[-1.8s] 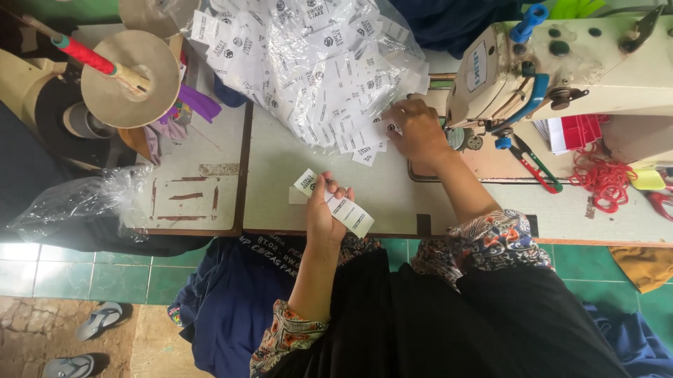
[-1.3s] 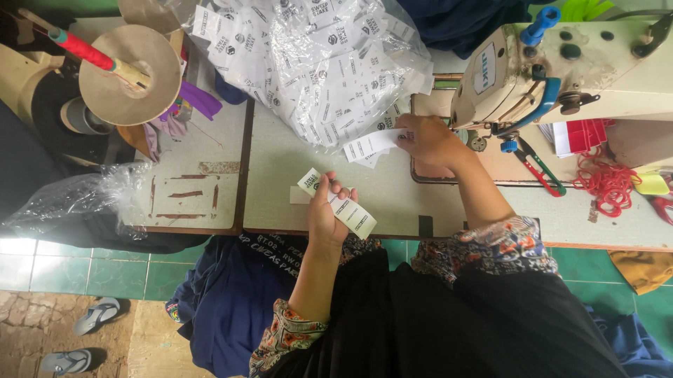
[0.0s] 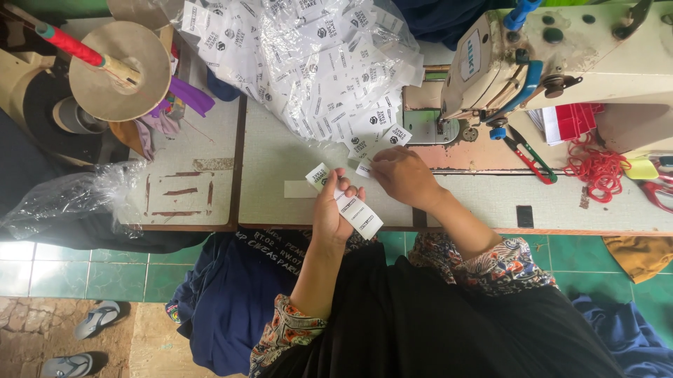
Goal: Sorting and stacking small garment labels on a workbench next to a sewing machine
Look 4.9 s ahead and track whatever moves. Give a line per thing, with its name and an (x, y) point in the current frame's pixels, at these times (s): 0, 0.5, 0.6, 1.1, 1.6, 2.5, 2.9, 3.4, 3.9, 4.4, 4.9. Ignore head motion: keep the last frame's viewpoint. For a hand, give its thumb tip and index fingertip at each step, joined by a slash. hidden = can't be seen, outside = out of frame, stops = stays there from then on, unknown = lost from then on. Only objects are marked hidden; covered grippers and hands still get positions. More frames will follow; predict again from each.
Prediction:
stack of white garment labels: (345, 202) (353, 205) (362, 206) (378, 210) (382, 217) (391, 228) (394, 233) (398, 235) (388, 229) (379, 227) (389, 231)
white garment label: (383, 151) (381, 156) (382, 154) (383, 156) (383, 156) (383, 156) (383, 156) (383, 156) (380, 159) (373, 158) (389, 230)
left hand: (331, 173)/(342, 174) (341, 174)/(352, 175) (345, 172)/(364, 176) (346, 172)/(383, 174) (382, 184)/(394, 181) (395, 196)/(401, 198) (401, 201)/(406, 202) (401, 201)/(410, 205) (386, 194)/(396, 197) (374, 190)/(384, 193) (357, 180)/(400, 189)
right hand: (375, 172)/(374, 170) (376, 173)/(376, 169) (388, 162)/(385, 160) (390, 210)/(387, 215) (400, 229)/(403, 233) (374, 177)/(374, 187) (381, 190)/(374, 193) (383, 198)/(376, 197) (403, 140)/(405, 136) (400, 141)/(400, 138) (384, 190)/(370, 184)

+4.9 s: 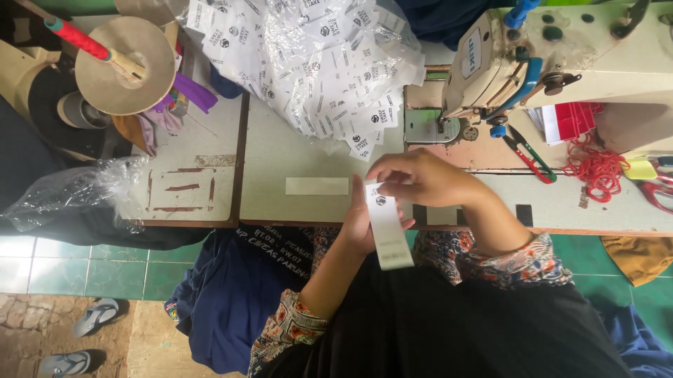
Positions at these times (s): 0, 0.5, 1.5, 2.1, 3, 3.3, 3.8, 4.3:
stack of white garment labels: (387, 228) (383, 226) (382, 225) (375, 222) (386, 235) (386, 230) (371, 221) (375, 223)
white garment label: hidden hidden hidden (372, 124) (386, 222) (386, 222) hidden hidden
left hand: (356, 177)/(398, 186) (388, 187)/(392, 198) (382, 189)/(392, 190) (371, 183)/(384, 188) (396, 201)/(410, 203) (389, 198)/(408, 197) (374, 189)/(384, 189) (369, 182)/(385, 191)
right hand: (382, 186)/(368, 179) (378, 194)/(368, 185) (386, 113)/(395, 111) (387, 124)/(387, 118) (378, 190)/(362, 174) (385, 196)/(372, 191) (360, 151)/(370, 144) (377, 139)/(378, 129)

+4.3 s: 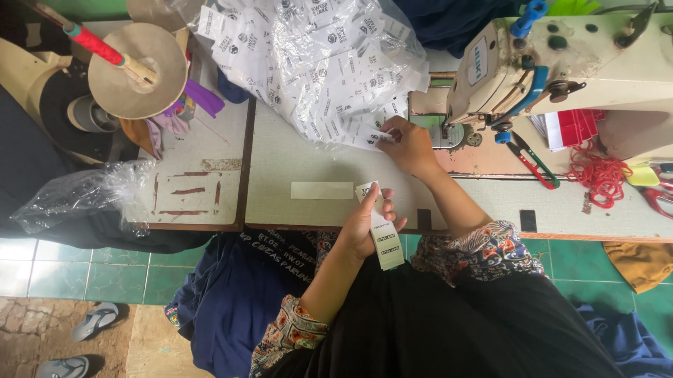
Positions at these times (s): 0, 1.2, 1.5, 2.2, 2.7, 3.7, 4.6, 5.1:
stack of white garment labels: (381, 227) (382, 226) (385, 226) (392, 229) (393, 233) stops
white garment label: (368, 134) (414, 164) (405, 252) (391, 212) (392, 217) hidden hidden hidden
white garment label: hidden (407, 138) (407, 138) (407, 138) (407, 138) (407, 138) (401, 236) (396, 225)
left hand: (375, 186)/(390, 195) (370, 183)/(391, 192) (371, 183)/(398, 193) (398, 197)/(413, 202) (404, 203)/(410, 207) (398, 199)/(406, 200) (389, 181)/(412, 197) (397, 193)/(414, 205)
right hand: (383, 143)/(384, 133) (418, 162)/(413, 157) (426, 224)/(416, 240) (408, 182)/(389, 174) (391, 186)/(392, 198) (395, 169)/(390, 173) (408, 216)/(378, 206) (410, 201)/(386, 184)

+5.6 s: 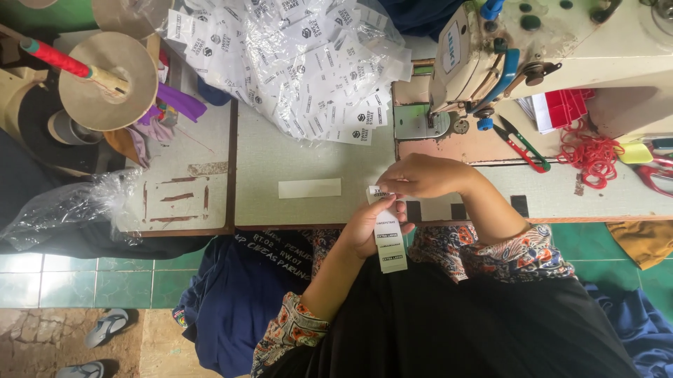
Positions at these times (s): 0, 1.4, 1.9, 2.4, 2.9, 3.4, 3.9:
white garment label: hidden (369, 112) (405, 210) (382, 216) (379, 213) (377, 219) (380, 219)
left hand: (394, 197)/(406, 196) (370, 185)/(378, 192) (362, 177)/(391, 190) (367, 179)/(401, 196) (377, 186)/(398, 198) (387, 194)/(393, 198) (391, 199)/(393, 201)
right hand: (384, 186)/(382, 193) (372, 117)/(377, 109) (410, 192)/(398, 197) (378, 199)/(368, 195) (377, 185)/(365, 184) (374, 186)/(366, 192) (375, 190)/(367, 196)

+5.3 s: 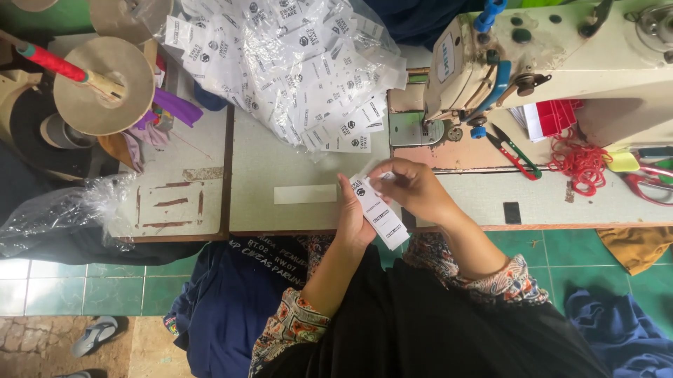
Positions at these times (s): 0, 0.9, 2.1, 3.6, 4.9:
stack of white garment labels: (381, 215) (375, 213) (368, 213) (366, 218) (386, 222)
white garment label: hidden hidden (375, 141) (363, 213) hidden
white garment label: hidden hidden hidden (356, 140) (382, 207)
left hand: (338, 177)/(376, 172) (359, 179)/(369, 180) (353, 174)/(369, 178) (351, 182)/(361, 186) (352, 170)/(390, 182)
right hand: (376, 187)/(369, 181) (373, 163)/(370, 158) (374, 157)/(367, 127) (370, 146)/(374, 142) (384, 180)/(371, 174)

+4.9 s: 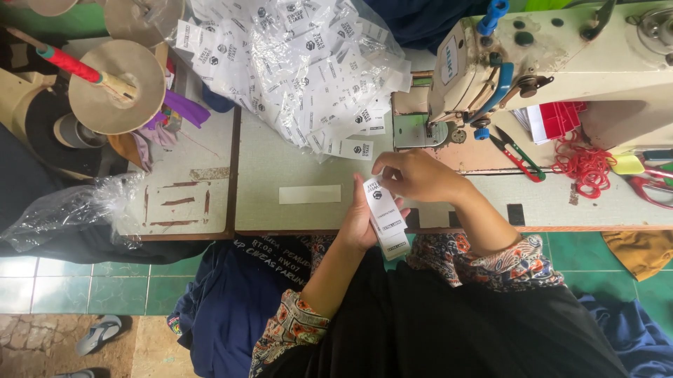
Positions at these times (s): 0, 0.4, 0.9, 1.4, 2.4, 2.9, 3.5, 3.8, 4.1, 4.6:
stack of white garment labels: (387, 223) (384, 222) (381, 229) (373, 224) (385, 230) (384, 229) (385, 230) (379, 211) (382, 211) (378, 217)
white garment label: (348, 148) (348, 148) (348, 148) (340, 146) (382, 217) (381, 216) (382, 218) hidden hidden hidden
left hand: (354, 171)/(392, 183) (389, 186)/(393, 195) (384, 190)/(390, 199) (350, 179)/(374, 187) (356, 178)/(401, 194) (381, 186)/(402, 196) (363, 180)/(393, 192) (373, 185)/(400, 192) (380, 189)/(404, 196) (376, 187)/(395, 186)
right hand: (386, 181)/(373, 174) (385, 177)/(374, 171) (378, 190)/(366, 194) (366, 152)/(371, 149) (393, 189)/(369, 181) (382, 176)/(375, 181) (370, 198)/(362, 195) (375, 173)/(366, 171) (379, 172)/(368, 171) (378, 179)/(359, 178)

